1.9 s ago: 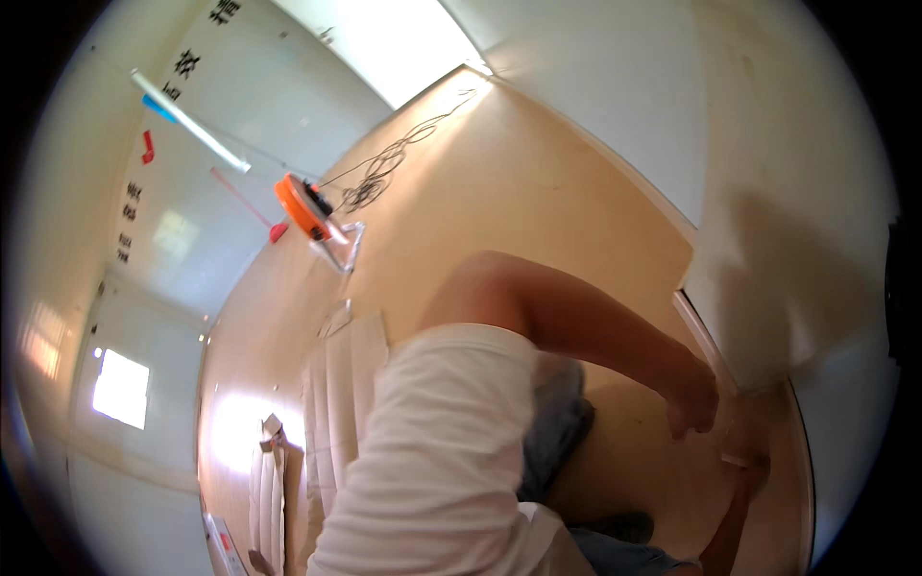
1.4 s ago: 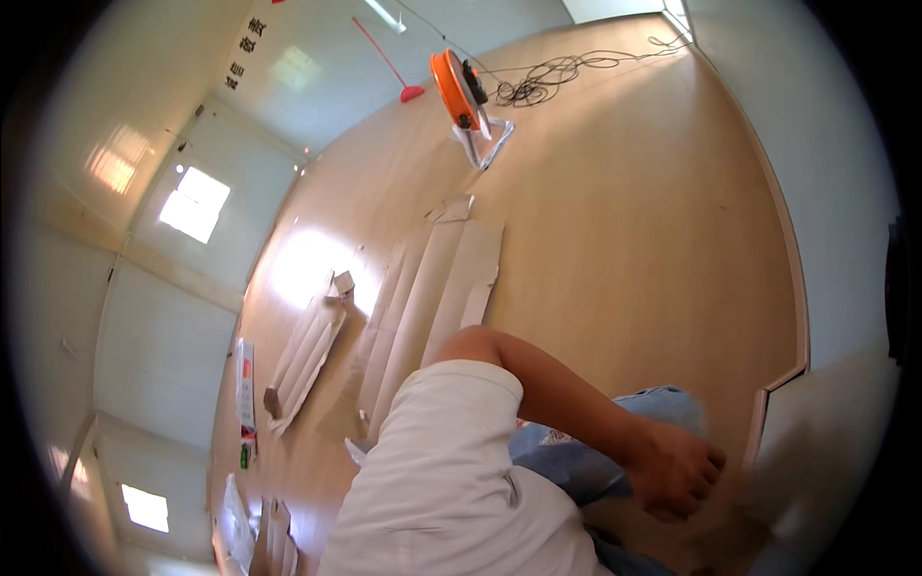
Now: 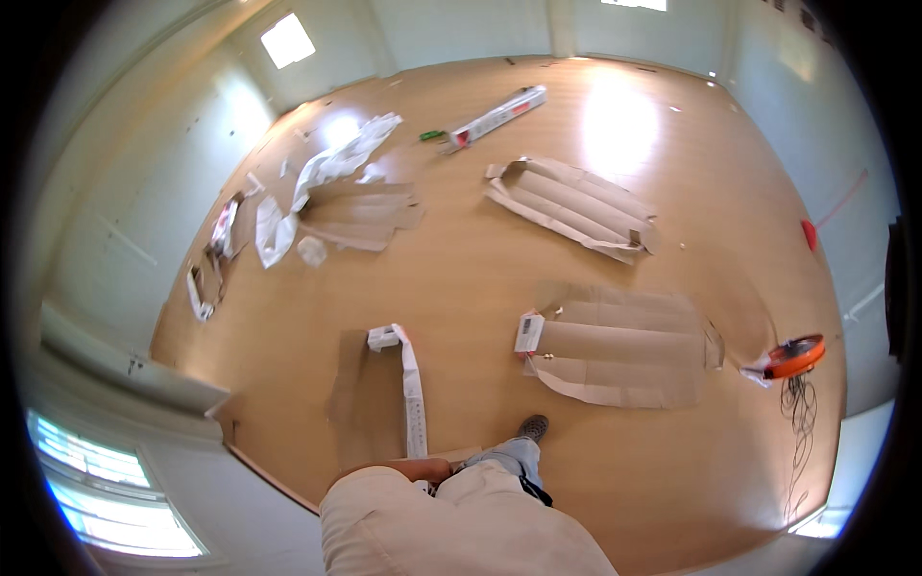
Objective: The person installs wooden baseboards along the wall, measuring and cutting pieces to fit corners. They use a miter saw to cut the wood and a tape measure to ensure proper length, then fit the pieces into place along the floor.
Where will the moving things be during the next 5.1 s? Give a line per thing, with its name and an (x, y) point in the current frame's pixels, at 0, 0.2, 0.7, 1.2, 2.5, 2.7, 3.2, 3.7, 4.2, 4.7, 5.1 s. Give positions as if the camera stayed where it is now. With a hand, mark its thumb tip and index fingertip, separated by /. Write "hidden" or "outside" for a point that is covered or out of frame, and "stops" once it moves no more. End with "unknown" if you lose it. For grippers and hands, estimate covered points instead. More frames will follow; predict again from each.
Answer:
short wooden baseboard piece: hidden hidden hidden hidden (649, 520) (637, 540) (645, 518) (664, 482) (634, 503) (701, 497) (729, 449)
left hand: (452, 483)/(450, 482) (453, 487)/(454, 482) (508, 535)/(510, 521) (501, 568)/(506, 563) (462, 500)/(459, 510) (451, 510)/(450, 519) (453, 474)/(460, 481) (546, 384)/(550, 409) (657, 482)/(671, 472) (698, 493)/(699, 492) (726, 435)/(730, 438)
right hand: (609, 537)/(605, 545) (623, 508)/(622, 516) (653, 456)/(654, 461) (666, 483)/(665, 485) (648, 530)/(652, 519) (635, 538)/(639, 527) (652, 536)/(655, 521) (664, 504)/(670, 497) (637, 517)/(638, 519) (695, 506)/(700, 506) (765, 484)/(766, 480)

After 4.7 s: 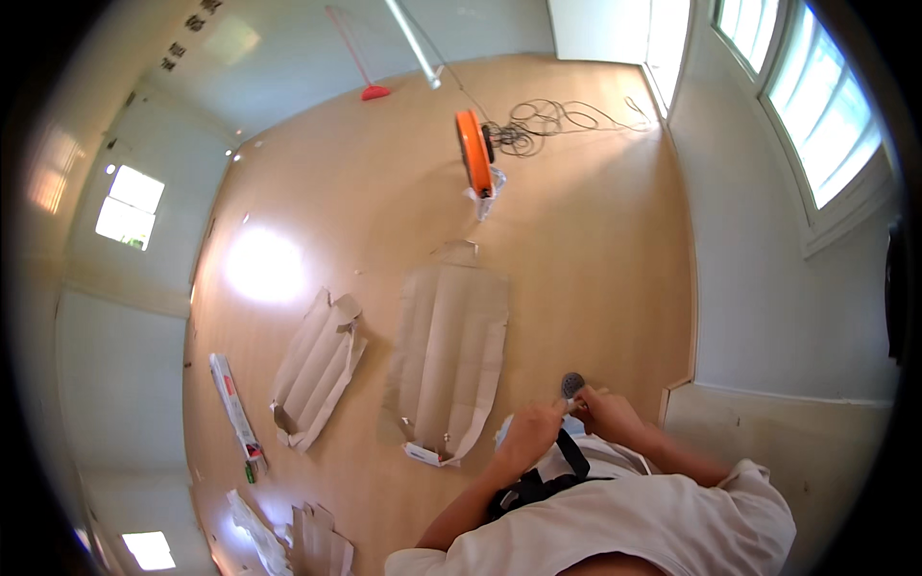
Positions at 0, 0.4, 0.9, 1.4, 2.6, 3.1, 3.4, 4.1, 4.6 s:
short wooden baseboard piece: (568, 408) (532, 340) (496, 167) (581, 162) (601, 123) (600, 129) (569, 113) (544, 86) (595, 28)
left hand: (559, 417)/(559, 413) (512, 349)/(518, 339) (496, 185)/(501, 180) (568, 160)/(573, 159) (600, 113)/(601, 116) (602, 124)/(601, 125) (561, 111)/(565, 113) (541, 83)/(545, 83) (588, 28)/(592, 25)
right hand: (575, 415)/(581, 402) (583, 306)/(580, 298) unknown

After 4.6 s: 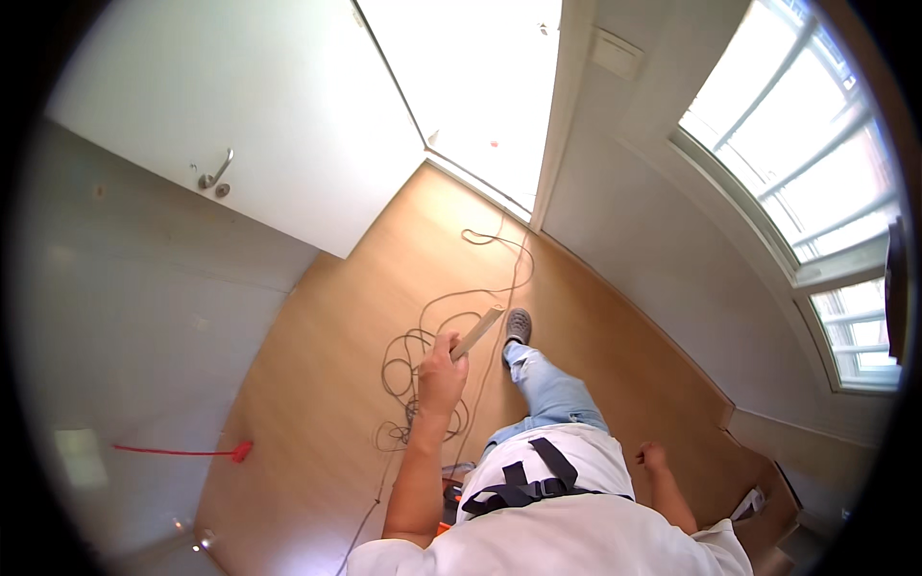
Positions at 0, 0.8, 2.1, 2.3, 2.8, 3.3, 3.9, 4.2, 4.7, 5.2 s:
short wooden baseboard piece: (470, 340) (429, 206) (532, 17) (566, 12) (638, 56) (713, 110) (776, 177) (733, 172) (765, 176) (826, 246)
left hand: (464, 360)/(458, 339) (415, 213)/(416, 201) (521, 21)/(528, 21) (558, 19)/(569, 17) (656, 6)/(665, 7) unknown
right hand: (642, 447)/(638, 448) (469, 185)/(466, 194) (539, 13)/(540, 18) (572, 11)/(579, 13) (630, 54)/(632, 62) (547, 137)/(549, 141) (773, 168)/(768, 176) (735, 168)/(731, 174) (765, 167)/(759, 166) (827, 242)/(822, 242)

